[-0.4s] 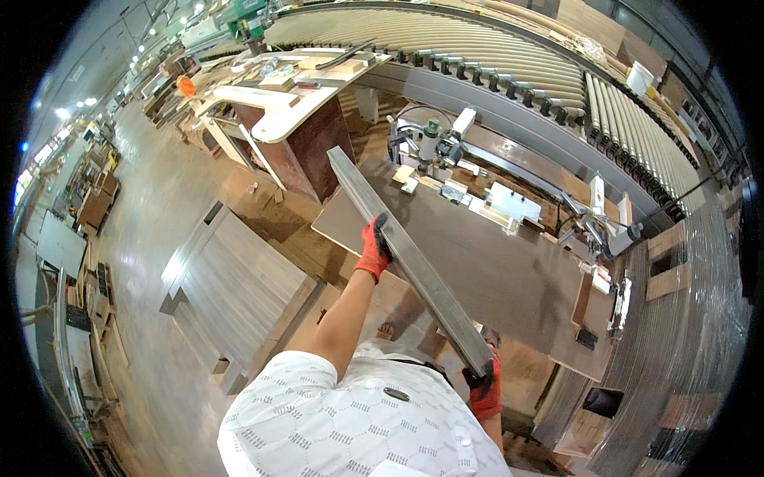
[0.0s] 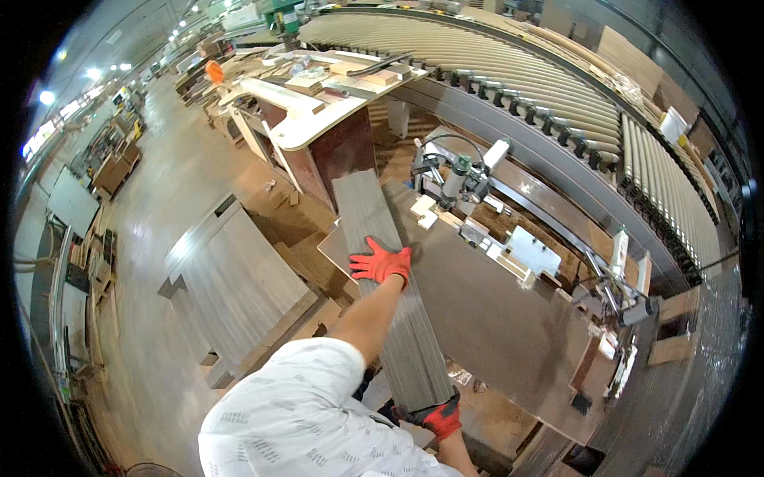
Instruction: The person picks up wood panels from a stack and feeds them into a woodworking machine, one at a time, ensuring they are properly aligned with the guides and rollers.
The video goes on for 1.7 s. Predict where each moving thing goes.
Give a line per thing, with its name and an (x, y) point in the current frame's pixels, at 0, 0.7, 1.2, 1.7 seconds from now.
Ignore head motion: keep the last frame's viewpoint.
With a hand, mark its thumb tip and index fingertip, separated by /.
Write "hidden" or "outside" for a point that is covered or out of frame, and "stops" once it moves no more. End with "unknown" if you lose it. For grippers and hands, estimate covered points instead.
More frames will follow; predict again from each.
bundle of long gray wood panels: (392, 292) (404, 288) (414, 297) (415, 301)
left hand: (407, 250)/(363, 242) (407, 222)/(360, 211) (411, 234)/(364, 229) (379, 248)/(384, 249)
right hand: (412, 404)/(421, 376) (404, 406)/(432, 380) (440, 406)/(467, 379) (487, 429)/(513, 398)

